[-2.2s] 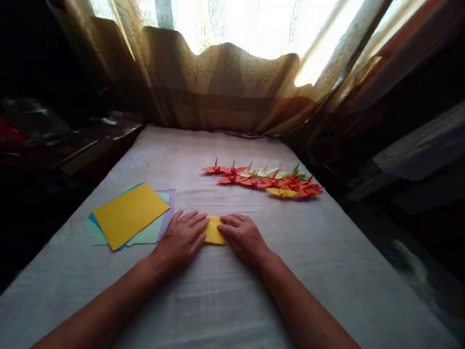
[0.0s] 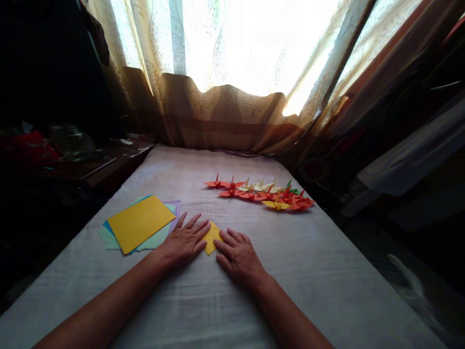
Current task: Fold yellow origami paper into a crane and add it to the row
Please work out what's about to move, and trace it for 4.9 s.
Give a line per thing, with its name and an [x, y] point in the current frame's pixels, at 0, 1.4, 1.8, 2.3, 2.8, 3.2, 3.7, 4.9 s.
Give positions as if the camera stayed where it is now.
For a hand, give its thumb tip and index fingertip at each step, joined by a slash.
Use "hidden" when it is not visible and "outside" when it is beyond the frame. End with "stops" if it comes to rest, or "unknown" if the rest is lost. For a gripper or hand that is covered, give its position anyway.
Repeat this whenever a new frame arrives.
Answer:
folded yellow origami paper: [212, 238] [210, 239] [210, 238] [211, 239] [211, 239] [214, 228] [214, 226] [213, 223]
left hand: [206, 242]/[212, 227] [193, 247]/[202, 243] [190, 248]/[201, 244] [195, 250]/[204, 240] [203, 249]/[209, 235] [205, 229]/[208, 231] [207, 242]/[211, 225] [207, 229]/[210, 228]
right hand: [217, 256]/[213, 242] [214, 258]/[210, 251] [216, 256]/[212, 247] [218, 255]/[215, 240] [217, 254]/[215, 242] [223, 204]/[219, 208] [223, 207]/[219, 212] [222, 207]/[218, 213]

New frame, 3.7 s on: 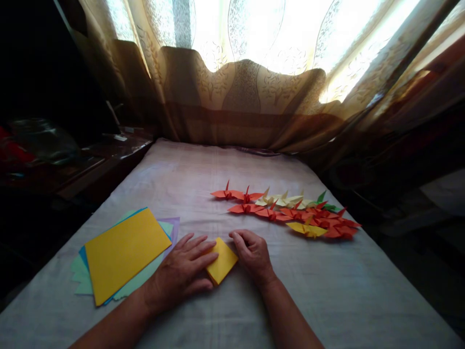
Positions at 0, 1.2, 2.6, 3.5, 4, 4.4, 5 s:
folded yellow origami paper: [222, 260] [221, 256] [222, 254] [225, 255] [224, 254] [225, 249] [231, 257]
left hand: [212, 283]/[217, 258] [213, 266]/[217, 263] [209, 240]/[211, 242] [213, 245]/[218, 247] [213, 243]/[217, 243] [210, 238]/[211, 243] [221, 266]/[223, 255]
right hand: [235, 233]/[229, 238] [234, 232]/[228, 240] [234, 244]/[229, 243] [237, 243]/[229, 234] [236, 243]/[229, 244] [239, 236]/[231, 239] [240, 240]/[234, 240]

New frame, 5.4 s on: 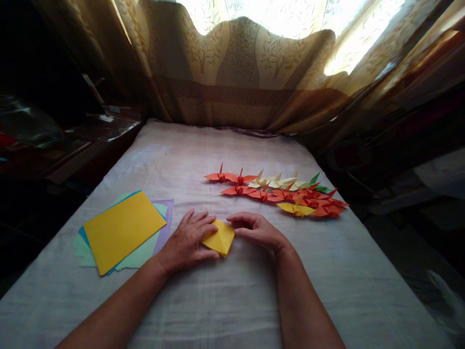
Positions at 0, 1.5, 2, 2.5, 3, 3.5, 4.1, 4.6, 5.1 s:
left hand: [216, 257]/[218, 230] [210, 257]/[217, 248] [215, 252]/[215, 254] [212, 244]/[213, 246] [215, 244]/[212, 248] [215, 243]/[211, 247] [215, 242]/[212, 245] [209, 239]/[212, 242] [219, 253]/[222, 247]
right hand: [232, 233]/[227, 222] [229, 221]/[226, 221] [231, 254]/[224, 245] [234, 244]/[231, 247] [235, 244]/[236, 249] [235, 243]/[235, 246] [231, 244]/[234, 243] [238, 244]/[234, 245] [242, 240]/[232, 228]

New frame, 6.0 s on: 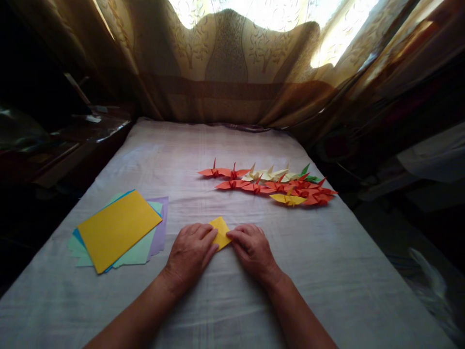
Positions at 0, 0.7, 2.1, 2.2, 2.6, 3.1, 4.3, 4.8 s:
left hand: [215, 242]/[218, 233] [209, 253]/[213, 246] [205, 265]/[211, 254] [205, 264]/[211, 254] [202, 264]/[210, 255] [198, 266]/[206, 258] [206, 264]/[213, 252] [205, 264]/[213, 252]
right hand: [234, 240]/[226, 237] [226, 243]/[224, 243] [227, 236]/[227, 236] [227, 236]/[226, 237] [221, 239]/[227, 235] [226, 240]/[213, 231] [234, 239]/[229, 229] [228, 244]/[224, 231]

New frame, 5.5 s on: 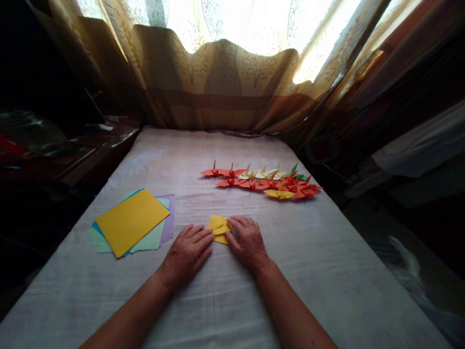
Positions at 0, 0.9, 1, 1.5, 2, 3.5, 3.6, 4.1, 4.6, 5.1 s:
folded yellow origami paper: [219, 229] [222, 233] [220, 233] [219, 227] [211, 226] stops
left hand: [209, 248]/[216, 237] [214, 241]/[215, 236] [212, 240]/[215, 235] [207, 227]/[212, 226] [202, 223]/[207, 215] [202, 228]/[201, 230] stops
right hand: [228, 231]/[226, 221] [238, 231]/[227, 227] [234, 231]/[226, 230] [231, 225]/[226, 223] [221, 238]/[214, 230] [219, 228]/[218, 233] [219, 228]/[219, 232] [219, 227]/[220, 231] [220, 226]/[219, 226] [209, 229]/[215, 227]

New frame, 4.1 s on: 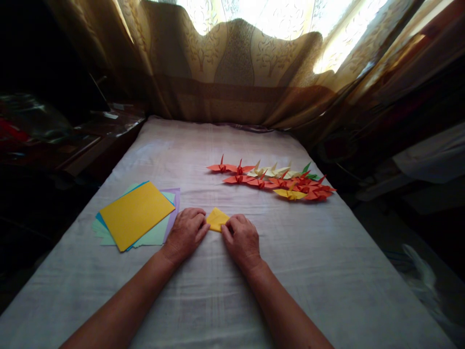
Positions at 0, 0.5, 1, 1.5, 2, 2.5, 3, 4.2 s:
folded yellow origami paper: [217, 220] [217, 219] [216, 219] [218, 220] [218, 224] [212, 229] [214, 227] [216, 227]
left hand: [207, 223]/[205, 228] [207, 224]/[205, 227] [205, 225]/[204, 225] [205, 222]/[208, 220] [219, 221]/[217, 215] [209, 222]/[203, 216] [206, 237]/[207, 236] [210, 231]/[206, 234]
right hand: [225, 224]/[226, 229] [226, 224]/[225, 224] [215, 225]/[221, 224] [232, 230]/[230, 228] [237, 229]/[233, 226] [210, 247]/[212, 238] [220, 240]/[217, 241] [227, 233]/[225, 236]

